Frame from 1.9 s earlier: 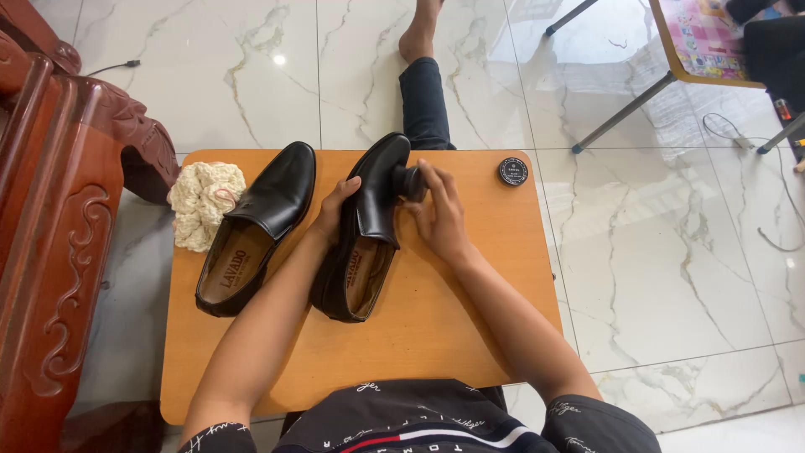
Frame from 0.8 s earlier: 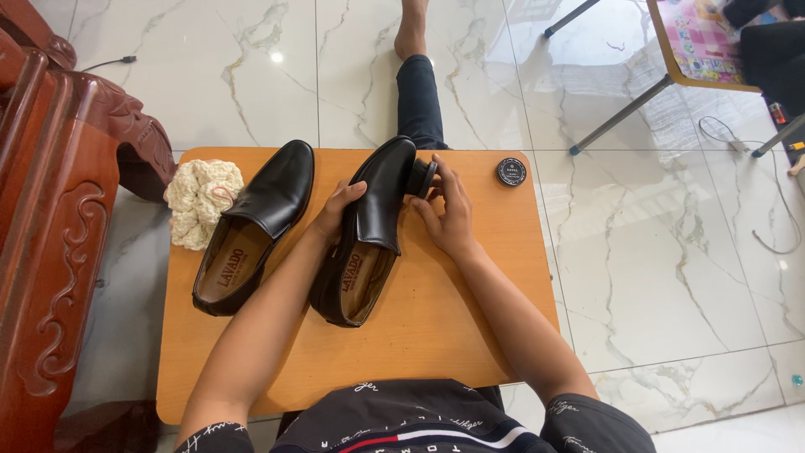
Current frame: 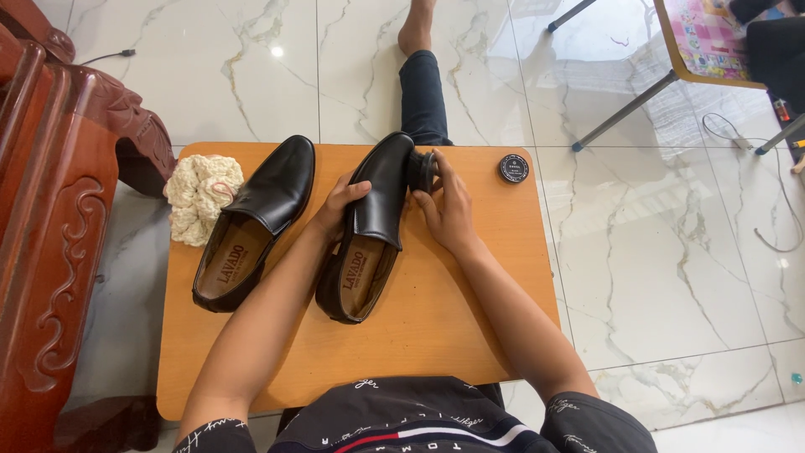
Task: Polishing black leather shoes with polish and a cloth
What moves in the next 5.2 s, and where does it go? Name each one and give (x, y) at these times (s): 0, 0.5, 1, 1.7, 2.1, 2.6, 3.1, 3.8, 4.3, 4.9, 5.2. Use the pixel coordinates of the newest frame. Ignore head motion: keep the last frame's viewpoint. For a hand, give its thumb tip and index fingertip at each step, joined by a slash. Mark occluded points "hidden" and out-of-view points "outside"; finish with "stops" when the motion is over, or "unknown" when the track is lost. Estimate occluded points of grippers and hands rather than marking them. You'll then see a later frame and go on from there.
black leather loafer: (369, 226) (369, 229) (368, 225) (365, 215) (365, 216) (371, 220) (371, 228) (373, 237) (372, 243) (370, 256) (365, 258)
round black polish brush: (423, 171) (411, 191) (416, 179) (407, 202) (407, 207) (420, 177) (413, 197) (417, 192) (431, 174) stops
left hand: (370, 186)/(380, 182) (365, 191)/(379, 179) (363, 191)/(379, 174) (350, 182)/(367, 165) (355, 176)/(374, 164) (368, 187)/(381, 172) (376, 197)/(385, 154) (380, 202)/(395, 164) (374, 183)/(395, 170) (383, 193)/(407, 171) (378, 196)/(406, 168)
right hand: (412, 190)/(437, 148) (402, 213)/(423, 161) (415, 200)/(427, 159) (409, 222)/(408, 179) (404, 232)/(411, 181) (417, 199)/(431, 158) (413, 219)/(419, 177) (407, 213)/(426, 170) (426, 193)/(440, 160) (420, 201)/(434, 161) (426, 190)/(442, 153)

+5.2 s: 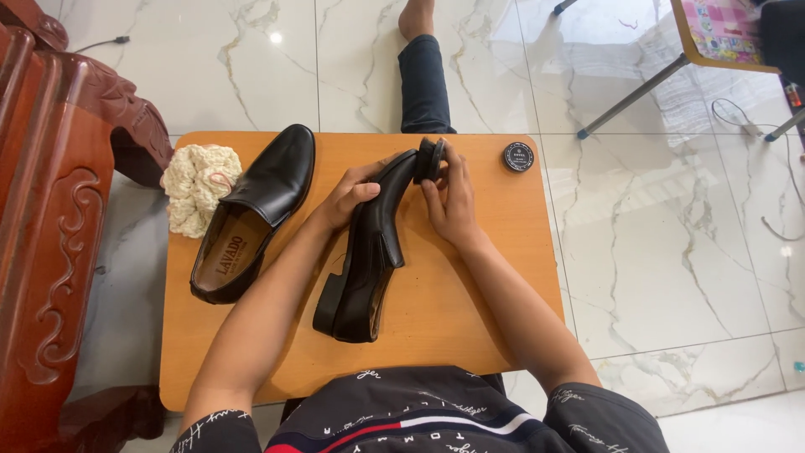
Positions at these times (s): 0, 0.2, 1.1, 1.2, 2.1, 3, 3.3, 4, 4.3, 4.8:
round black polish brush: (428, 161) (431, 168) (428, 169) (433, 173) (424, 165) (435, 172) (434, 171) (437, 168) (413, 207) (431, 171)
right hand: (429, 180)/(445, 141) (419, 189)/(446, 144) (409, 194)/(430, 152) (413, 192)/(444, 148) (417, 189)/(439, 148) (430, 179)/(446, 137) (430, 178)/(441, 138) (436, 179)/(451, 137) (413, 243)/(397, 182) (430, 186)/(434, 138)

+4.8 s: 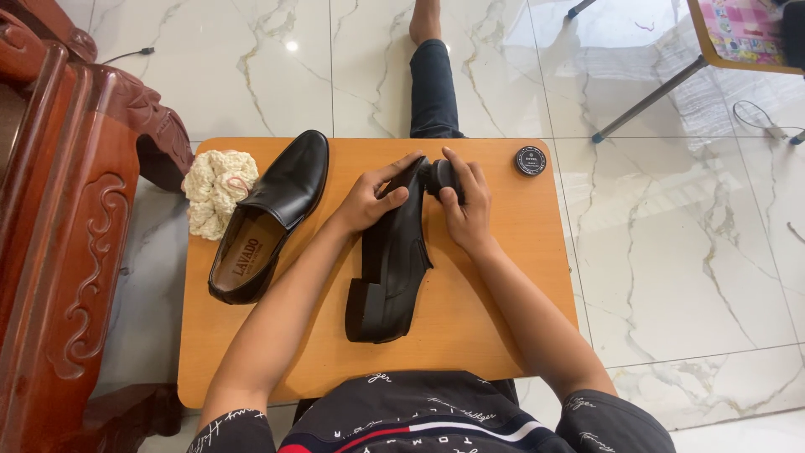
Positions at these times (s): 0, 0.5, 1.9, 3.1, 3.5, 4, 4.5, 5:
black leather loafer: (391, 253) (380, 249) (376, 255) (392, 242) (386, 255) (380, 249) stops
round black polish brush: (441, 179) (420, 221) (418, 237) (420, 212) (443, 182) (438, 187) (409, 216) (428, 193)
left hand: (407, 189)/(420, 150) (404, 181)/(411, 149) (408, 190)/(416, 158) (382, 188)/(384, 146) (408, 215)/(427, 162) (390, 210)/(419, 168) (387, 204)/(409, 175) (377, 200)/(399, 176)
right hand: (441, 194)/(444, 147) (419, 242)/(415, 207) (413, 249)/(416, 223) (440, 211)/(415, 207) (447, 184)/(449, 184) (441, 188)/(445, 186) (411, 234)/(420, 207) (438, 195)/(439, 196)

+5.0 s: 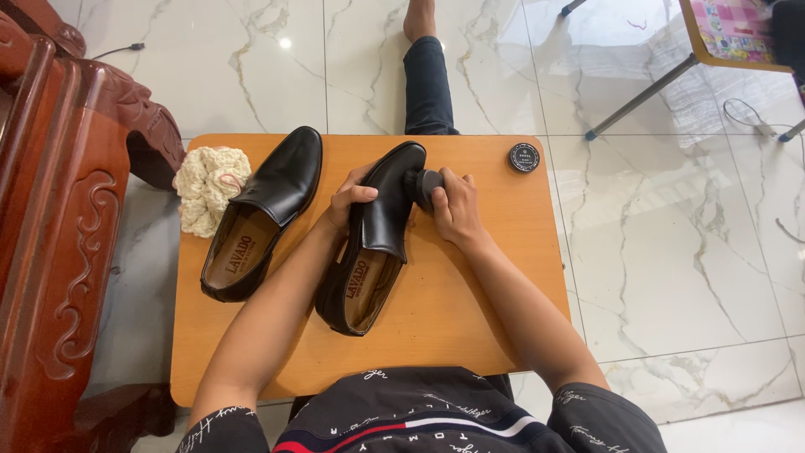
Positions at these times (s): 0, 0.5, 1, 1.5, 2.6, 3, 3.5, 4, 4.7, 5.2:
black leather loafer: (372, 239) (368, 235) (369, 238) (371, 242) (371, 247) (369, 245) (368, 245) (370, 241) (372, 228) (381, 209)
round black polish brush: (425, 187) (408, 213) (416, 204) (442, 177) (428, 193) (426, 193) (438, 176) (412, 206) (404, 226) (428, 192)
left hand: (374, 194)/(397, 169) (374, 189)/(407, 167) (374, 193)/(400, 169) (391, 202)/(408, 188) (389, 199)/(402, 187) (391, 200)/(404, 188) (391, 199)/(406, 186) (388, 195)/(404, 177) (372, 184)/(395, 142) (362, 152)/(376, 126)
right hand: (436, 189)/(436, 190) (414, 221)/(417, 207) (416, 211)/(425, 191) (447, 180)/(450, 179) (434, 189)/(437, 188) (429, 192)/(434, 188) (450, 174)/(448, 185) (419, 204)/(424, 199) (411, 226)/(414, 221) (445, 185)/(427, 180)

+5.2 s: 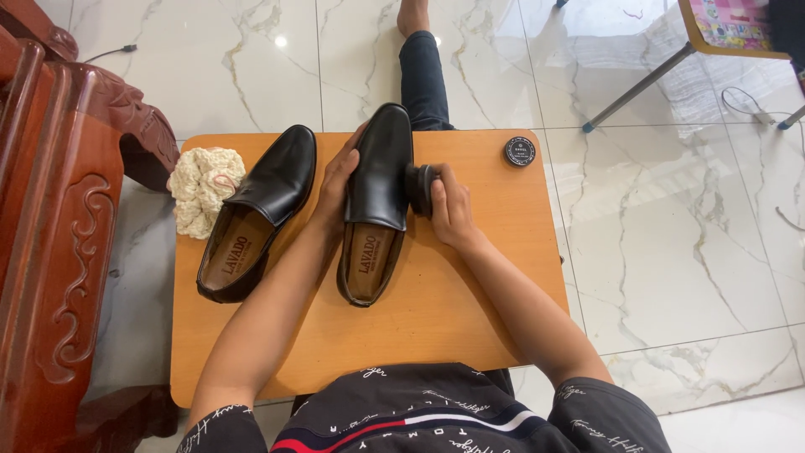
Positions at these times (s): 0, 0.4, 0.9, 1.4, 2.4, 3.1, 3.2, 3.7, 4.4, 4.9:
black leather loafer: (375, 206) (389, 211) (386, 190) (376, 161) (379, 164) (367, 163) (366, 164) (369, 162) (372, 165) (378, 170)
round black polish brush: (421, 189) (437, 176) (434, 176) (406, 205) (416, 184) (412, 186) (408, 205) (402, 220) (405, 199) (414, 195)
left hand: (354, 150)/(367, 123) (373, 161)/(380, 144) (383, 203)/(378, 127) (361, 166)/(364, 131) (366, 161)/(380, 146) (360, 162)/(371, 129) (360, 157)/(371, 128) (353, 149)/(343, 111) (361, 153)/(355, 111) (362, 155)/(357, 117)
right hand: (438, 181)/(420, 176) (412, 187)/(422, 161) (431, 177)/(433, 143) (391, 224)/(402, 179) (410, 201)/(424, 167) (403, 201)/(418, 168) (387, 224)/(404, 184) (390, 246)/(402, 193) (391, 220)/(405, 179) (398, 210)/(415, 175)

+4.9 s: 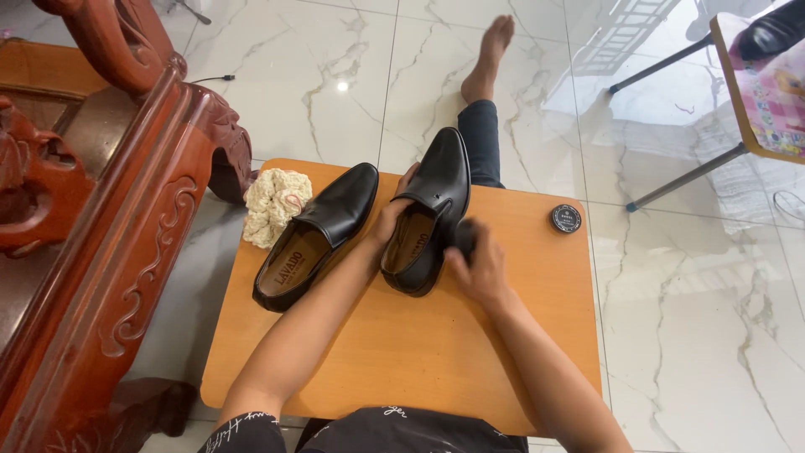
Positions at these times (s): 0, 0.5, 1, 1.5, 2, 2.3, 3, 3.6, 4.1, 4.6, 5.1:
round black polish brush: (462, 239) (434, 264) (474, 224) (473, 238) (477, 229) (465, 238) (474, 234) (475, 224) (485, 217) (490, 219) (469, 220)
left hand: (417, 197)/(418, 162) (423, 199)/(428, 160) (428, 204)/(434, 165) (431, 208)/(437, 168) (430, 206)/(434, 165) (430, 209)/(434, 167) (422, 216)/(432, 174) (425, 205)/(436, 171) (429, 224)/(449, 208) (422, 210)/(438, 199) (412, 207)/(432, 197)
right hand: (445, 251)/(464, 222) (420, 287)/(436, 239) (462, 235)/(481, 211) (454, 245)/(474, 225) (465, 238)/(482, 221) (452, 252)/(467, 227) (467, 249)/(474, 223) (473, 238)/(482, 195) (487, 233)/(494, 192) (501, 239)/(507, 195) (466, 235)/(484, 198)

